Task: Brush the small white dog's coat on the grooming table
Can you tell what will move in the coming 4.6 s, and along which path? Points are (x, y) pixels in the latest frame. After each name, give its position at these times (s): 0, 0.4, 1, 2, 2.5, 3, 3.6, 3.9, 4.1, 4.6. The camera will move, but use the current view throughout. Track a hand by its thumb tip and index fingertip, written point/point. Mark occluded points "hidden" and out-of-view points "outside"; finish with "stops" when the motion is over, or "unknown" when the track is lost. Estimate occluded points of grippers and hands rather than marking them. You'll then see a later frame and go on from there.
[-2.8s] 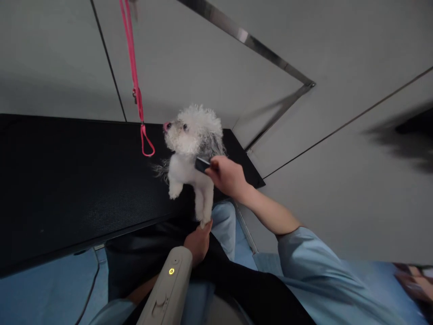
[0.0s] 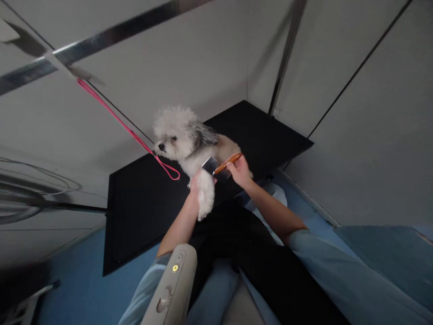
slicker brush with wooden handle: (218, 169) (220, 182) (225, 202) (232, 184) (227, 182) (223, 199) (230, 189) (223, 195) (228, 182) (229, 183)
small white dog: (200, 152) (202, 149) (207, 148) (212, 150) (211, 147) (212, 147) stops
left hand: (210, 167)/(218, 170) (210, 170)/(223, 178) (219, 175)/(224, 177) (217, 181)/(225, 182) (217, 188)/(224, 193) (215, 192)/(225, 199) (221, 197)/(224, 206) (232, 208)/(227, 205) (231, 209)/(227, 207) (236, 218)/(239, 212)
right hand: (223, 169)/(227, 168) (223, 180)/(227, 176) (225, 181)/(229, 178) (233, 178)/(237, 176) (228, 179)/(233, 176) (227, 186)/(233, 183) (231, 181)/(235, 179) (224, 187)/(227, 183) (222, 181)/(224, 176) (222, 182)/(223, 177)

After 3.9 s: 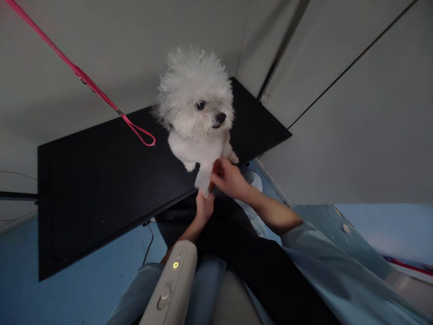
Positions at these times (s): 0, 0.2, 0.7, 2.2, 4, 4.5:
slicker brush with wooden handle: (209, 179) (216, 165) (216, 167) (211, 178) (207, 167) (207, 184)
small white dog: (201, 125) (200, 126) (201, 124) (195, 126) (191, 140) (188, 132)
left hand: (215, 192)/(210, 189) (214, 193)/(210, 191) (218, 202)/(221, 196) (196, 209)/(200, 223) (191, 212)/(191, 229) (204, 219)/(200, 230)
right hand: (210, 170)/(214, 166) (209, 164)/(211, 158) (208, 165)/(210, 159) (213, 176)/(217, 170) (204, 173)/(207, 169) (207, 182)/(211, 176)

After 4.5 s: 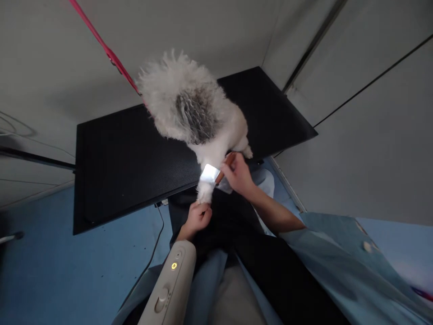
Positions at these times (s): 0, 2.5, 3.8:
left hand: (211, 209)/(206, 218) (164, 176)/(181, 162) (168, 195)/(189, 175)

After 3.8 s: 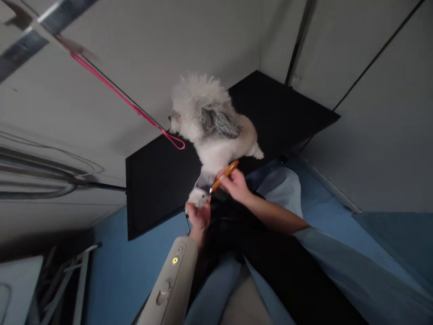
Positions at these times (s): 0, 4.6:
slicker brush with wooden handle: (216, 182) (261, 116)
small white dog: (215, 135) (221, 106)
left hand: (185, 203)/(202, 184) (244, 128)/(251, 129)
right hand: (224, 175)/(225, 175) (262, 115)/(264, 115)

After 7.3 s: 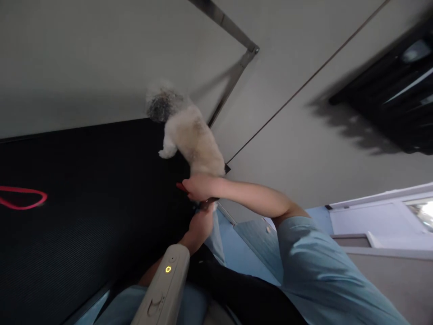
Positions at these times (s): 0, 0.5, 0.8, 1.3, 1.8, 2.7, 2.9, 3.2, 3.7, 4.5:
slicker brush with wooden handle: (185, 190) (182, 178) (187, 165) (213, 147) (212, 145) (210, 141) (201, 162) (200, 171) (206, 168) (218, 179)
small white dog: (191, 135) (193, 135) (193, 132) (192, 128) (190, 130) (192, 131) (194, 131) (193, 131) (192, 132) (212, 136)
left hand: (207, 212)/(210, 198) (213, 209)/(218, 195) (214, 205)/(220, 192) (216, 208)/(220, 194) (215, 212)/(220, 198) (223, 204)/(227, 189) (224, 204)/(228, 190) (227, 207)/(231, 192) (220, 209)/(225, 197) (207, 214)/(211, 214)
right hand: (187, 178)/(187, 174) (190, 177)/(188, 172) (193, 168)/(193, 163) (206, 158)/(209, 153) unknown

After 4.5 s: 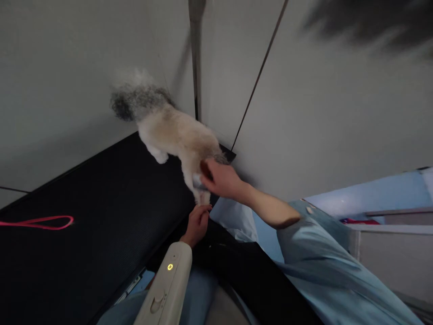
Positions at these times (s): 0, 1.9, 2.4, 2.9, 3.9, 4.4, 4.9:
slicker brush with wooden handle: (203, 175) (206, 157) (203, 182) (218, 165) (217, 156) (208, 175) (211, 184)
small white dog: (176, 131) hidden (186, 133) (187, 137) (192, 149) (187, 148) (193, 142)
right hand: (200, 174)/(203, 167) (217, 146)/(218, 147) (203, 174)/(205, 172) (218, 162)/(219, 163) (214, 163)/(214, 161) (217, 171)/(217, 171) (224, 172)/(225, 173)

